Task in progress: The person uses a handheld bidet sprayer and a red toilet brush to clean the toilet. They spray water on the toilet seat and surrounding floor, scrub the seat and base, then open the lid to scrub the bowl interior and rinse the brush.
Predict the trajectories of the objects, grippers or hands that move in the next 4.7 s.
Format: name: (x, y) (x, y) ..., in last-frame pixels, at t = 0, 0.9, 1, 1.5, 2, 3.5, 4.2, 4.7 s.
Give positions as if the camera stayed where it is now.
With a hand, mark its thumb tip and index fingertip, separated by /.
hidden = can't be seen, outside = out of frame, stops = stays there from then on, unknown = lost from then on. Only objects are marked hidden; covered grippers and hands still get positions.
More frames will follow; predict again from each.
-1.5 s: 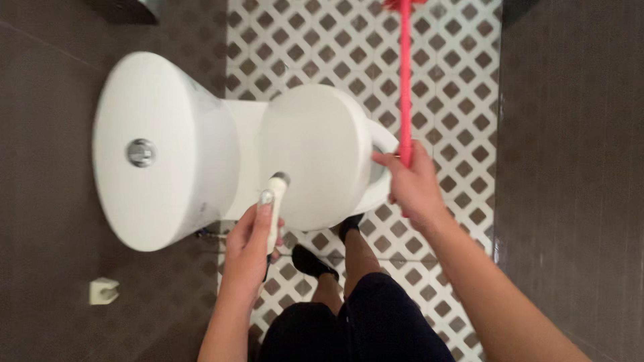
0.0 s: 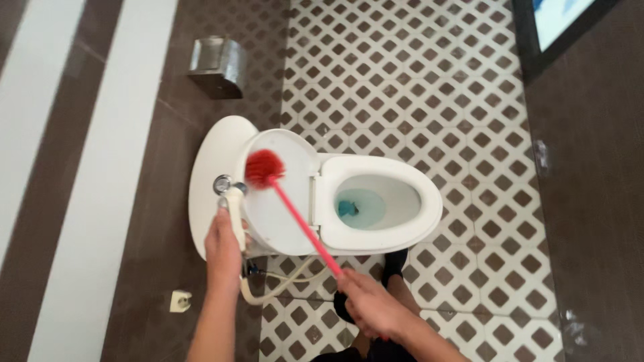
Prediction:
red toilet brush: (304, 227) (304, 223) (290, 209) (275, 212) (296, 255) (287, 251) (306, 241) (300, 230)
cream and chrome bidet sprayer: (235, 219) (213, 203) (210, 197) (203, 206) (198, 212) (208, 221) (221, 207) (222, 196)
left hand: (220, 211)/(243, 220) (229, 198)/(227, 193) (227, 199)/(224, 196) (220, 201)/(218, 198) (215, 204)/(214, 203) (223, 214)/(222, 212) (237, 203)/(236, 201) (238, 200)/(234, 197)
right hand: (343, 277)/(343, 294) (304, 241)/(302, 260) (296, 232)/(295, 250) (286, 255)/(284, 262) (292, 269)/(288, 281) (288, 275)/(287, 289) (310, 268)/(313, 279) (298, 270)/(302, 273)

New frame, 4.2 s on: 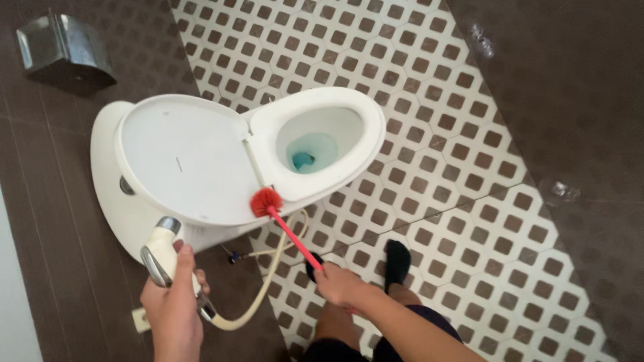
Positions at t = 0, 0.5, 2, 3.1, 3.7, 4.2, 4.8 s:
red toilet brush: (298, 244) (287, 235) (286, 266) (297, 240) (286, 248) (286, 257) (253, 193)
cream and chrome bidet sprayer: (169, 263) (171, 245) (159, 248) (275, 321) (226, 264) (201, 258) (182, 246)
left hand: (186, 250)/(187, 246) (192, 242)/(189, 239) (175, 238)/(177, 243) (273, 305)/(272, 324) (208, 246)/(234, 270) (179, 247)/(211, 255) (160, 235)/(193, 241)
right hand: (314, 272)/(323, 281) (303, 278)/(309, 278) (294, 303)/(296, 312) (315, 269)/(322, 278) (307, 282)/(312, 293) (303, 297)/(311, 301) (259, 206)/(261, 216)

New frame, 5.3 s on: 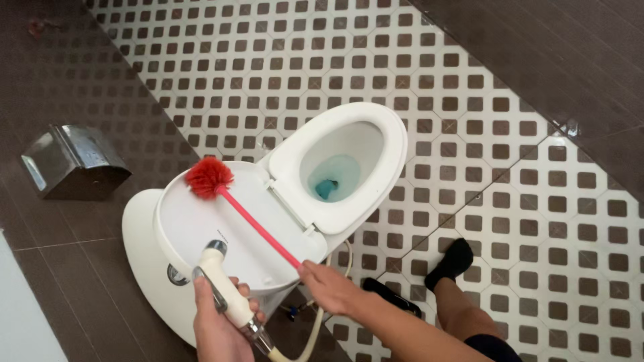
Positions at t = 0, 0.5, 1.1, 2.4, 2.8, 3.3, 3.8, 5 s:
red toilet brush: (262, 232) (329, 233) (313, 214) (333, 253) (311, 266) (348, 249) (353, 251) (341, 285)
cream and chrome bidet sprayer: (225, 290) (257, 274) (263, 275) (232, 286) (242, 286) (239, 289) (244, 305) (237, 290)
left hand: (197, 281)/(232, 281) (228, 265)/(262, 268) (236, 264)/(269, 268) (202, 278)/(240, 276) (210, 278)/(246, 276) (208, 279)/(243, 278) (218, 299)/(249, 296) (211, 280)/(242, 278)
right hand: (301, 265)/(302, 278) (352, 253)/(359, 264) (342, 248)/(342, 244) (352, 280)/(355, 290) (367, 302)/(368, 304) (371, 268)/(382, 274) (387, 280)/(387, 271) (400, 329)/(398, 320)

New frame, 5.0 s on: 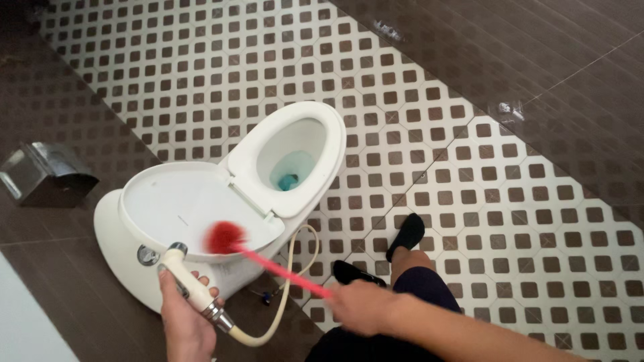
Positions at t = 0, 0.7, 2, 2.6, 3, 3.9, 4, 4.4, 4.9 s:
red toilet brush: (287, 276) (303, 260) (301, 218) (314, 221) (311, 236) (329, 242) (343, 240) (340, 243) (274, 219)
cream and chrome bidet sprayer: (189, 285) (199, 271) (302, 290) (284, 265) (250, 274) (237, 261) (240, 263) (230, 280) (228, 285)
left hand: (162, 275)/(196, 274) (171, 260)/(205, 261) (302, 269)/(308, 287) (268, 257)/(289, 269) (227, 258)/(258, 263) (208, 246)/(246, 253) (209, 251)/(249, 257) (196, 268)/(238, 268) (189, 277)/(235, 274)
right hand: (338, 311)/(339, 304) (330, 281)/(342, 281) (318, 231)/(332, 236) (331, 237)/(344, 241) (328, 251)/(336, 251) (354, 257)/(359, 263) (361, 254)/(362, 261) (382, 256)/(388, 261) (305, 239)/(315, 248)

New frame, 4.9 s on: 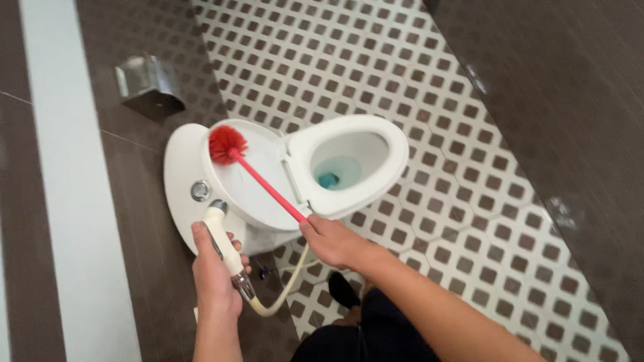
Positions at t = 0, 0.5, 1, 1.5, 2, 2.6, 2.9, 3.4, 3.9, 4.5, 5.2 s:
red toilet brush: (279, 198) (281, 169) (284, 172) (249, 162) (242, 154) (299, 169) (343, 199) (295, 157) (333, 185) (329, 179) (287, 157)
cream and chrome bidet sprayer: (224, 244) (234, 233) (247, 218) (233, 222) (228, 225) (224, 231) (227, 229) (227, 204) (302, 208) (329, 220) (283, 215)
left hand: (194, 228)/(232, 237) (201, 222)/(241, 226) (216, 207)/(256, 213) (200, 216)/(242, 215) (195, 217)/(239, 218) (191, 225)/(239, 224) (197, 223)/(240, 223) (198, 200)/(241, 204) (282, 195)/(308, 215) (319, 200)/(334, 218) (262, 207)/(289, 228)
right hand: (302, 222)/(307, 233) (302, 193)/(300, 203) (299, 193)/(297, 204) (247, 185)/(251, 195) (244, 184)/(247, 187) (317, 192)/(322, 199) (374, 211)/(374, 206) (315, 179)/(318, 182) (361, 193)/(363, 193) (357, 187)/(357, 187) (311, 175)/(315, 181)

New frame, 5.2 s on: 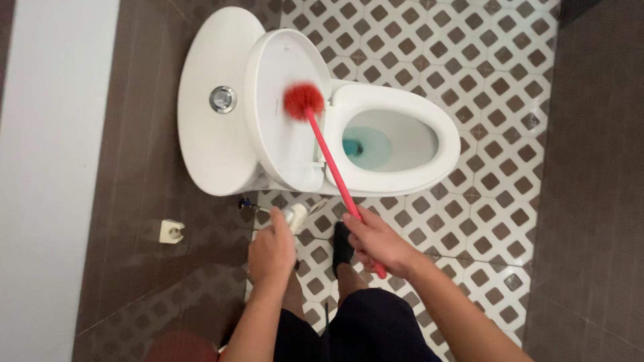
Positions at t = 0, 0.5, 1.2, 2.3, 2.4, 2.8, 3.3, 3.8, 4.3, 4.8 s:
red toilet brush: (337, 177) (321, 154) (324, 201) (386, 226) (376, 230) (364, 222) (360, 214) (356, 213) (349, 217) (338, 192)
cream and chrome bidet sprayer: (288, 226) (248, 229) (259, 246) (299, 220) (307, 220) (320, 184) (322, 188) (323, 180) (325, 178) (328, 169)
left hand: (275, 209)/(284, 238) (211, 217)/(260, 236) (221, 230)/(271, 245) (289, 201)/(308, 215) (300, 201)/(316, 216) (321, 171)/(328, 189) (314, 176)/(327, 195) (314, 172)/(329, 185) (316, 169)/(330, 185) (321, 162)/(333, 178)
right hand: (347, 221)/(344, 223) (315, 201)/(319, 211) (323, 253)/(329, 252) (392, 250)/(383, 257) (387, 253)/(378, 265) (380, 249)/(378, 269) (372, 241)/(374, 242) (365, 243)/(369, 237) (356, 248)/(357, 241) (339, 226)/(341, 225)

